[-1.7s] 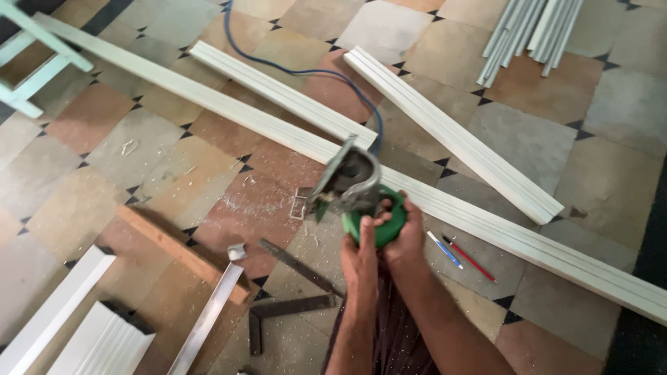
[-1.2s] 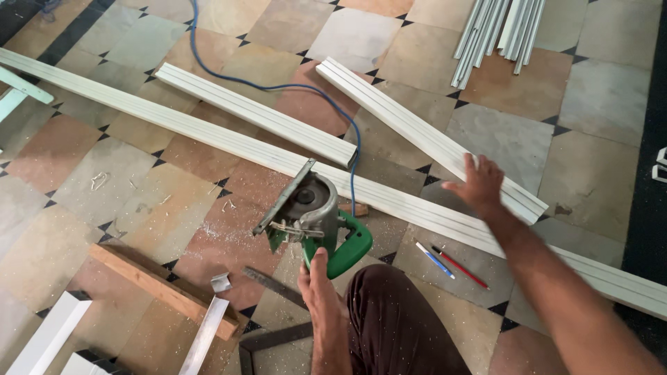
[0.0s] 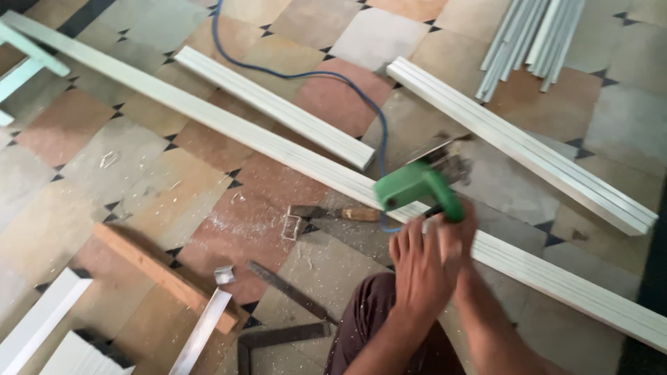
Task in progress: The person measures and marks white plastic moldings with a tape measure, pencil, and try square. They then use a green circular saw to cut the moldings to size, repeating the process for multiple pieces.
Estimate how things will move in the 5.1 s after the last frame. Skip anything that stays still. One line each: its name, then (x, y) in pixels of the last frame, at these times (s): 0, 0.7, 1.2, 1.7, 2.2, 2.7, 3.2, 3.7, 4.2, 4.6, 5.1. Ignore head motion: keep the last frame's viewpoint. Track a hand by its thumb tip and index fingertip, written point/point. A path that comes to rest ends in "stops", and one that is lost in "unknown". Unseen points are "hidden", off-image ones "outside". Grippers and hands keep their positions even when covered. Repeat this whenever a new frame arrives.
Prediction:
green circular saw: (425, 183) (434, 175) (391, 204) stops
small aluminium angle offcut: (224, 275) (224, 275) (240, 312) (254, 348) outside outside outside outside (264, 334) (242, 368) (111, 366)
left hand: (452, 251)/(431, 223) (250, 352)/(244, 341) (232, 278)/(211, 274) (279, 354)/(279, 327) outside outside outside outside outside outside outside
right hand: (449, 207)/(447, 206) (454, 193)/(461, 182) (444, 271)/(452, 255) (371, 281)/(369, 264) outside/(259, 352) outside/(230, 373) outside (259, 371)/(264, 367) (266, 325)/(268, 322) (249, 365)/(254, 358) (109, 362)/(114, 349)

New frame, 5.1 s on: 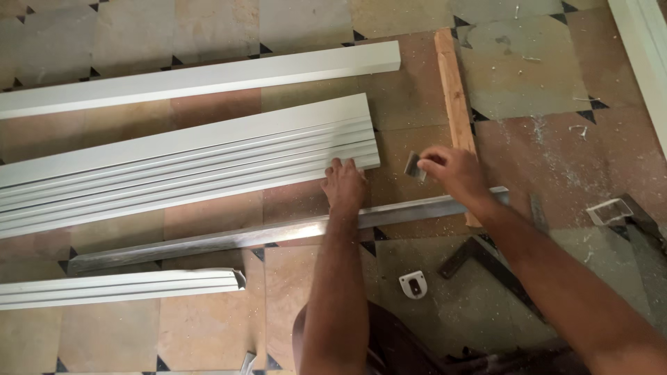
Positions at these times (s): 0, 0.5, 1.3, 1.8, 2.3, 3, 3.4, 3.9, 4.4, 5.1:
small aluminium angle offcut: (416, 167) (388, 150) (388, 153) (387, 152) (388, 152) (497, 245) (464, 297) (456, 291) (446, 284) hidden
left hand: (360, 173)/(351, 165) (364, 176)/(355, 166) (364, 181)/(357, 167) (364, 181)/(357, 167) (365, 181)/(358, 166) (370, 176)/(358, 169) (364, 166)/(355, 157) (248, 296)/(246, 294) outside (223, 323)/(218, 324)
right hand: (423, 164)/(424, 158) (393, 146)/(393, 136) (379, 142)/(383, 140) (378, 141)/(384, 138) (381, 143)/(386, 141) (505, 247)/(501, 238) (550, 281)/(555, 262) (465, 294)/(447, 276) (468, 296)/(472, 285) (450, 367)/(449, 344)

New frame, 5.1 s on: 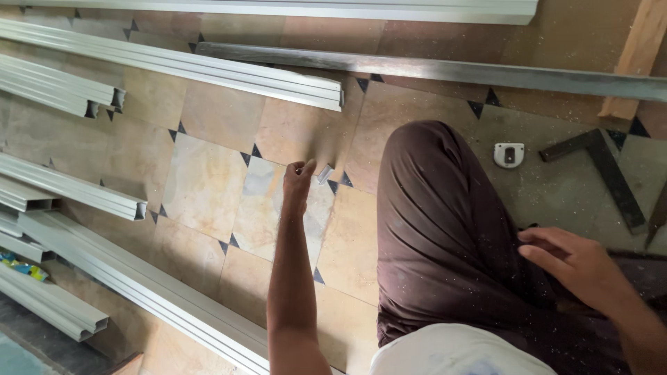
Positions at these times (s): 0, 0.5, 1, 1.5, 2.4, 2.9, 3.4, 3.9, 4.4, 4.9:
small white tape measure: (509, 155) (509, 155) (509, 155) (509, 155) (498, 177) (512, 180) (573, 194) (555, 175) (509, 105) (496, 105)
left hand: (313, 160)/(305, 164) (393, 170)/(377, 149) (574, 141)/(551, 122) (543, 163)/(520, 155) (510, 187)/(496, 153) (508, 198)/(508, 176) (598, 204)/(579, 189) (560, 193)/(568, 170) (512, 111)/(508, 105) (494, 110)/(492, 107)
right hand: (521, 249)/(525, 236) (638, 256)/(649, 264) outside outside (631, 213)/(631, 198) (589, 210)/(603, 197) (592, 204)/(580, 190) (593, 194)/(591, 188) (651, 123)/(661, 115) outside

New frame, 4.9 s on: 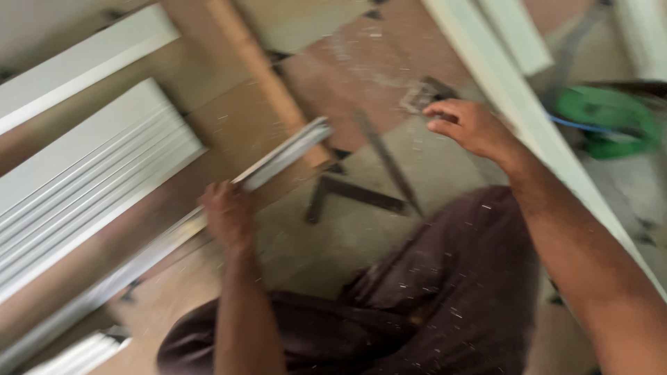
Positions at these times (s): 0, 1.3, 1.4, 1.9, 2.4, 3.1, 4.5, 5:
small white tape measure: (236, 185) (227, 185) (222, 186) (220, 185) (219, 183) (221, 183) (270, 227) (270, 227)
long aluminium angle strip: (167, 243) (167, 243) (167, 243) (167, 243) (167, 243) (167, 243) (132, 273) (132, 260)
red pencil: hidden (358, 97) (337, 108) (327, 139) (331, 142) (331, 144) (363, 184) (381, 142)
dark metal try square: (349, 191) (349, 191) (349, 191) (349, 191) (349, 191) (349, 191) (340, 182) (342, 126)
left hand: (237, 189)/(234, 188) (231, 186)/(229, 185) (229, 187)/(227, 185) (230, 187)/(227, 184) (230, 186)/(227, 185) (231, 185)/(228, 185) (271, 190)/(246, 171) (279, 175)/(261, 146)
right hand: (433, 128)/(430, 112) (385, 99)/(371, 84) (345, 107)/(333, 102) (321, 141)/(318, 136) (319, 142)/(318, 137) (318, 143)/(317, 138) (356, 196)/(359, 176) (358, 151)/(364, 134)

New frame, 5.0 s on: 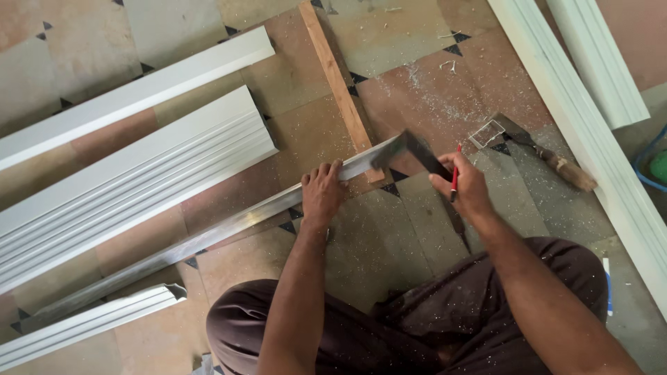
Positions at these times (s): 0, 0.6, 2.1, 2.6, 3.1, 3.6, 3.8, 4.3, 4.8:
long aluminium angle strip: (224, 230) (230, 222) (237, 215) (237, 215) (233, 217) stops
red pencil: (455, 174) (422, 172) (416, 176) (429, 164) (419, 151) (434, 179) (435, 162) (423, 148) (419, 189)
dark metal try square: (419, 152) (399, 143) (392, 146) (394, 149) (393, 151) (397, 150) stops
left hand: (348, 185)/(339, 157) (378, 178)/(360, 128) (377, 167)/(354, 135) (375, 165)/(357, 133) (375, 167)/(355, 133) stops
right hand: (430, 178)/(439, 162) (401, 172)/(414, 152) (397, 173)/(408, 157) (417, 153)/(416, 148) (406, 145)/(404, 141) (423, 167)/(422, 160) (423, 152)/(419, 148) (409, 142)/(406, 140) (404, 187)/(422, 166)

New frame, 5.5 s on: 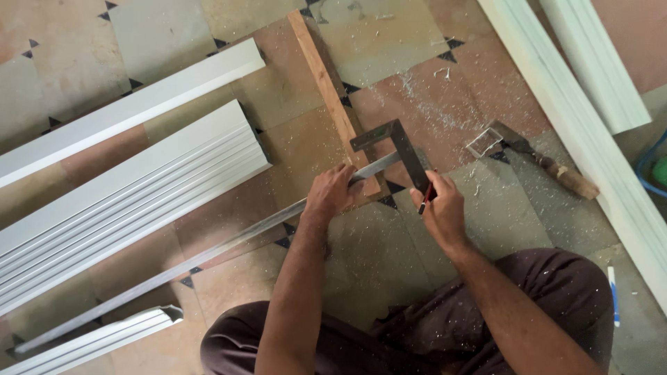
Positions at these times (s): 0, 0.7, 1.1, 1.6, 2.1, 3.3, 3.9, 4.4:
red pencil: (426, 198) (408, 209) (410, 211) (414, 216) (415, 215) (412, 169) (421, 195) (523, 214)
dark metal try square: (405, 148) (382, 166) (382, 167) (382, 167) (383, 165) (385, 168) (402, 158) (489, 184)
left hand: (361, 184)/(353, 171) (365, 171)/(344, 145) (356, 164)/(347, 149) (359, 165)/(349, 148) (368, 175)/(347, 147) (367, 174)/(349, 148) (367, 176)/(345, 142) (367, 174)/(351, 169)
right hand: (412, 189)/(424, 174) (396, 204)/(406, 186) (393, 209)/(406, 190) (393, 210)/(404, 196) (394, 208)/(406, 194) (398, 163)/(395, 157) (407, 192)/(423, 171) (508, 223)/(513, 200)

